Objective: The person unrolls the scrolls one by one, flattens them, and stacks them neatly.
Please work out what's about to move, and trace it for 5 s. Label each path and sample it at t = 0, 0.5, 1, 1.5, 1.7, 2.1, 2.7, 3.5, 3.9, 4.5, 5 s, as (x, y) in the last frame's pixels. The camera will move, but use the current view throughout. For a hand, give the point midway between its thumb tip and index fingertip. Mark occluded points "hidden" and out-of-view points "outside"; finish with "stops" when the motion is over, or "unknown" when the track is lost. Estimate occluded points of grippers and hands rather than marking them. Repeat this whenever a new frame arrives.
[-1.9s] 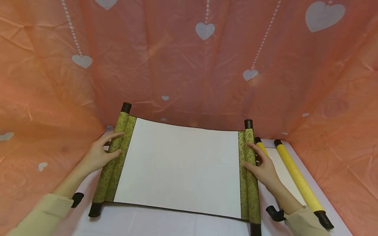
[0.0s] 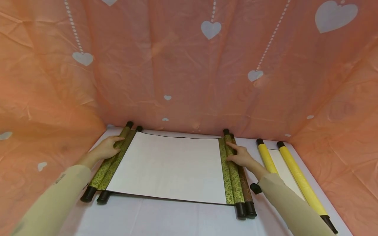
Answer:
green patterned scroll: (171, 165) (171, 163) (172, 164) (174, 168) (177, 171) (180, 172) stops
yellow scroll: (287, 176) (287, 176) (287, 176) (287, 176) (287, 176) (287, 176) (287, 176) (287, 176) (287, 176) (286, 180) (280, 179)
left hand: (120, 144) (121, 145) (121, 148) (121, 150) (123, 152) (129, 154) (163, 149) (235, 161) (258, 170) (270, 182) (274, 185)
right hand: (224, 150) (223, 150) (224, 152) (225, 156) (225, 159) (228, 161) (246, 153) (291, 168) (298, 175) (295, 178) (285, 178)

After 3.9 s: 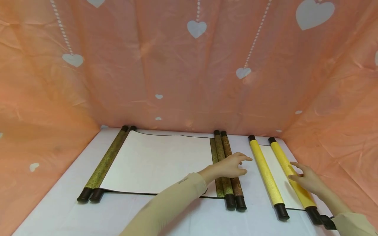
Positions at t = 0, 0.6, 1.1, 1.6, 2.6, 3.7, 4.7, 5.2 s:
yellow scroll: (279, 174) (277, 174) (271, 174) (269, 173) (250, 152) (188, 156) stops
left hand: (248, 166) (260, 177) (264, 180) (263, 178) (245, 156) (187, 146) (183, 146) (182, 148)
right hand: (288, 169) (285, 173) (275, 173) (272, 172) (254, 152) (188, 154) (192, 155) (196, 155)

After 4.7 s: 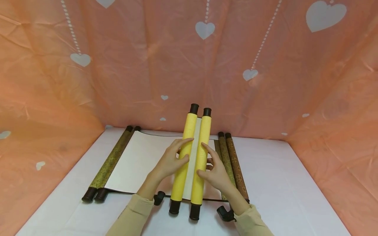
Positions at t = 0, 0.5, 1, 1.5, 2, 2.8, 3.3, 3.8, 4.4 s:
left hand: (189, 147) (187, 149) (192, 151) (183, 146) (182, 146) (175, 143) (177, 144) (170, 142) (164, 141)
right hand: (197, 157) (202, 157) (202, 153) (208, 151) (209, 150) (218, 146) (217, 145) (222, 144) (226, 145)

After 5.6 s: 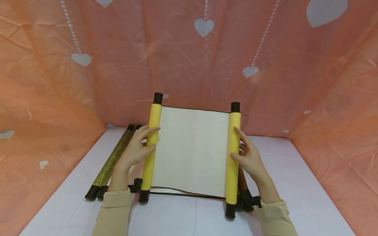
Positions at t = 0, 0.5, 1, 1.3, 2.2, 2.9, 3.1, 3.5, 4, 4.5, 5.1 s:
yellow scroll: (191, 149) (192, 149) (190, 149) (189, 149) (188, 149) (186, 150) stops
left hand: (155, 137) (157, 137) (151, 135) (148, 134) (146, 132) (139, 130) (137, 130) (134, 129) (132, 129) (128, 126) (125, 126)
right hand: (230, 141) (228, 141) (230, 140) (231, 140) (231, 139) (233, 140) (231, 140) (234, 139) (233, 140) (235, 139) (238, 140)

